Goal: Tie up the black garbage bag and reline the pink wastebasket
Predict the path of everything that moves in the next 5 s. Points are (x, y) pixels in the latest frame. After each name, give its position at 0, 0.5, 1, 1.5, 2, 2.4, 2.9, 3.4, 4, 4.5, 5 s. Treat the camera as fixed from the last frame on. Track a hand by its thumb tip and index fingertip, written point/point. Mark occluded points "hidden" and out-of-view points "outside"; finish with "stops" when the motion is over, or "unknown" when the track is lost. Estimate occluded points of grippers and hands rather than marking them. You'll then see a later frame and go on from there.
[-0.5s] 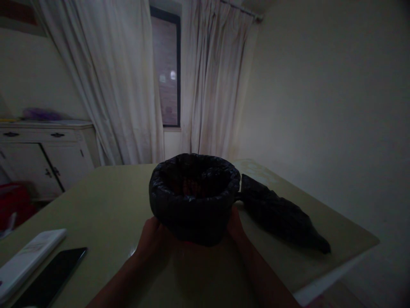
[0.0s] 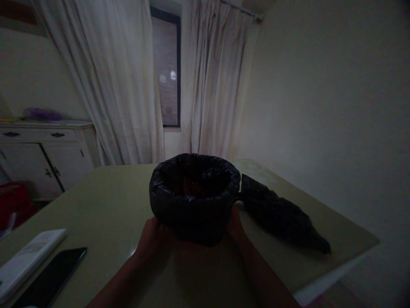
black garbage bag: (194, 199) (194, 199) (194, 199) (194, 199) (195, 201) (189, 188) (181, 157) (86, 132) (94, 200) hidden hidden
black garbage bag: (282, 216) (282, 216) (282, 216) (282, 216) (282, 216) (282, 216) (282, 216) (282, 216) (285, 222) (284, 140) (239, 51)
left hand: (168, 220)/(171, 225) (167, 220)/(170, 225) (167, 220)/(171, 221) (139, 210)/(143, 209) (160, 177)/(158, 177) (147, 158)/(147, 162) (125, 139)/(125, 142) (21, 164)/(23, 157) (95, 202)/(97, 207) (165, 201)/(173, 191) (199, 216)/(190, 226)
right hand: (220, 206)/(217, 211) (220, 205)/(216, 212) (220, 205)/(219, 212) (229, 206)/(226, 208) (231, 169)/(232, 169) (233, 135)/(232, 136) (198, 99)/(197, 102) (195, 87)/(189, 88) (271, 216)/(264, 205) (295, 115)/(294, 116) (269, 72)/(269, 76)

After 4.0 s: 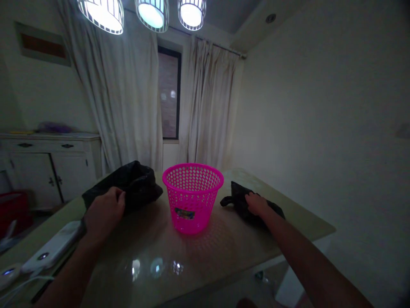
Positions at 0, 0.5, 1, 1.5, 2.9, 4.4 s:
black garbage bag: (127, 187) (121, 195) stops
black garbage bag: (252, 206) (243, 150) (207, 120) (198, 175) (199, 184) (191, 198)
pink plastic wastebasket: (192, 198) (192, 198) (193, 203) (192, 208) (194, 212) (194, 212)
left hand: (123, 191)/(121, 197) (173, 186)/(178, 182) (194, 195)/(188, 204) (193, 187)/(191, 191) (194, 178)/(192, 177) (146, 200)/(144, 189)
right hand: (250, 208)/(245, 201) (256, 135)/(257, 135) (232, 114)/(233, 115) (205, 176)/(206, 172) (199, 185)/(199, 180) (252, 199)/(236, 191)

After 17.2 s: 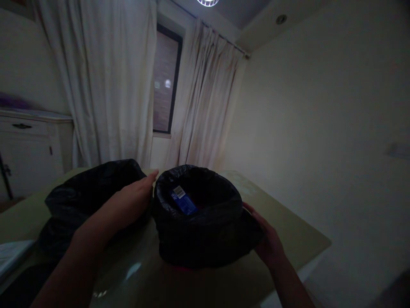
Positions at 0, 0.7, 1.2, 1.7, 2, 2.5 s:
black garbage bag: (200, 218) (192, 198) (187, 190) (189, 186) (194, 181) (210, 195)
pink plastic wastebasket: (195, 238) (195, 238) (191, 226) (200, 221) (201, 225) (205, 244)
left hand: (151, 187)/(159, 169) (209, 209)/(199, 223) (205, 205)/(196, 220) (224, 227)/(209, 227) (222, 221)/(220, 215) (202, 206)/(194, 193)
right hand: (250, 213)/(242, 204) (213, 181)/(202, 170) (195, 170)/(186, 159) (206, 143)/(194, 134) (204, 125)/(201, 114) (245, 120)/(234, 116)

